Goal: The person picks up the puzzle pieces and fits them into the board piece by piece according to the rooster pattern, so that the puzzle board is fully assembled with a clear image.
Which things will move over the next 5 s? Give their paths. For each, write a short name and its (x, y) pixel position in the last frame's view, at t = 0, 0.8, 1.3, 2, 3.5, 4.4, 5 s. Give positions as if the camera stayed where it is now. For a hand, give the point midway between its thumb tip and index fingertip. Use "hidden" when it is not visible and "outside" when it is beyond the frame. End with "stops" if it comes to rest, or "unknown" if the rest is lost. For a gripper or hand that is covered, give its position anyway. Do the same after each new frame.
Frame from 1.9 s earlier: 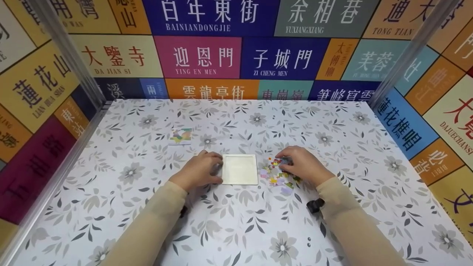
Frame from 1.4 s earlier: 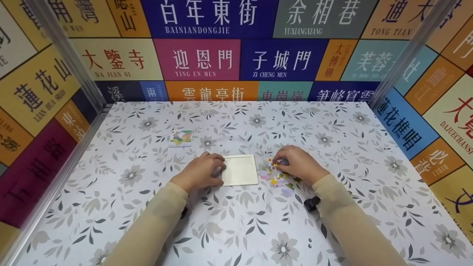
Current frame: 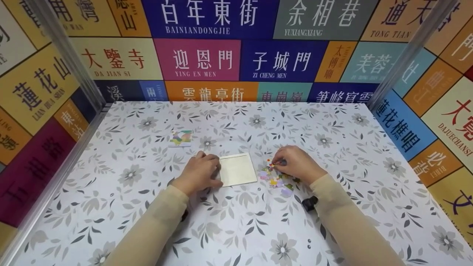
red, yellow and lilac puzzle piece: (271, 164) (258, 162) (246, 165) (234, 167) (230, 164) stops
right hand: (278, 162) (266, 163) (253, 164) (241, 164) (244, 159) (267, 160) (283, 159)

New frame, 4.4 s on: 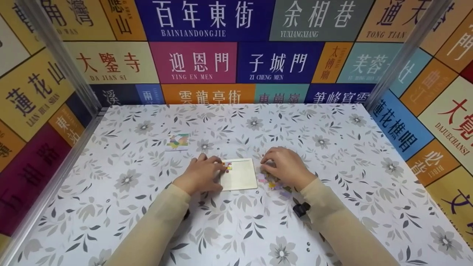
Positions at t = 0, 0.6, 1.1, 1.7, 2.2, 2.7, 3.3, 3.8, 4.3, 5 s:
blue, lilac and orange puzzle piece: hidden (282, 166) (281, 166) (280, 166) (280, 165) (278, 164) (274, 163) (269, 163) (262, 163) (248, 166)
right hand: (265, 162) (282, 161) (289, 162) (288, 163) (287, 163) (286, 163) (281, 163) (277, 162) (270, 162) (257, 163)

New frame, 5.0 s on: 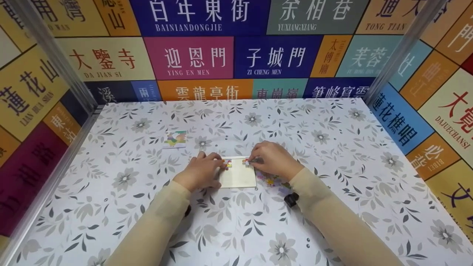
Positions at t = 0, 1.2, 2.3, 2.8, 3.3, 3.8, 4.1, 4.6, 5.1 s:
blue, lilac and orange puzzle piece: (246, 163) (233, 163) stops
right hand: (255, 160) (241, 161) (245, 162) (254, 159) (265, 156) (274, 156) (281, 155) (292, 155) (299, 158)

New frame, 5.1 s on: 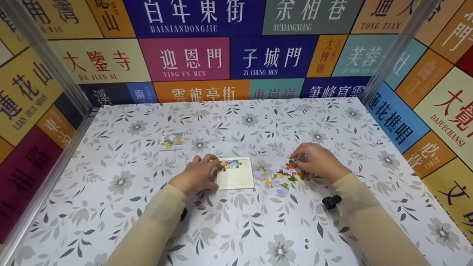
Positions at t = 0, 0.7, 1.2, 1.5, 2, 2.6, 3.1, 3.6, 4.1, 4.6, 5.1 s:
green and red-orange puzzle piece: (291, 166) (290, 166) (291, 166) (291, 166) (291, 165) (291, 165) (291, 165) (283, 164) (276, 165) (266, 164) (258, 166)
right hand: (296, 158) (294, 163) (295, 163) (295, 163) (295, 163) (296, 163) (296, 162) (289, 161) (282, 161) (271, 162) (265, 163)

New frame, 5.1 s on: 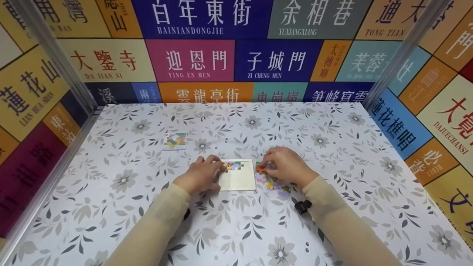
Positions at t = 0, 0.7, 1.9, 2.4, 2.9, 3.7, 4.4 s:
green and red-orange puzzle piece: (260, 168) (249, 167) (245, 166) stops
right hand: (267, 165) (256, 165) (251, 164) (251, 165) (258, 163) (270, 165) (272, 170)

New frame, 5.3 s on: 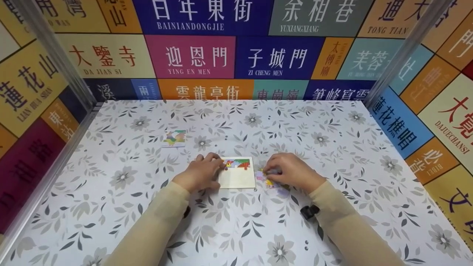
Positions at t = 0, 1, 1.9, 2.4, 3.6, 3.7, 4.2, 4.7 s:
right hand: (270, 171) (277, 171) (280, 173) (283, 171) (283, 170) (283, 170) (281, 170) (278, 168)

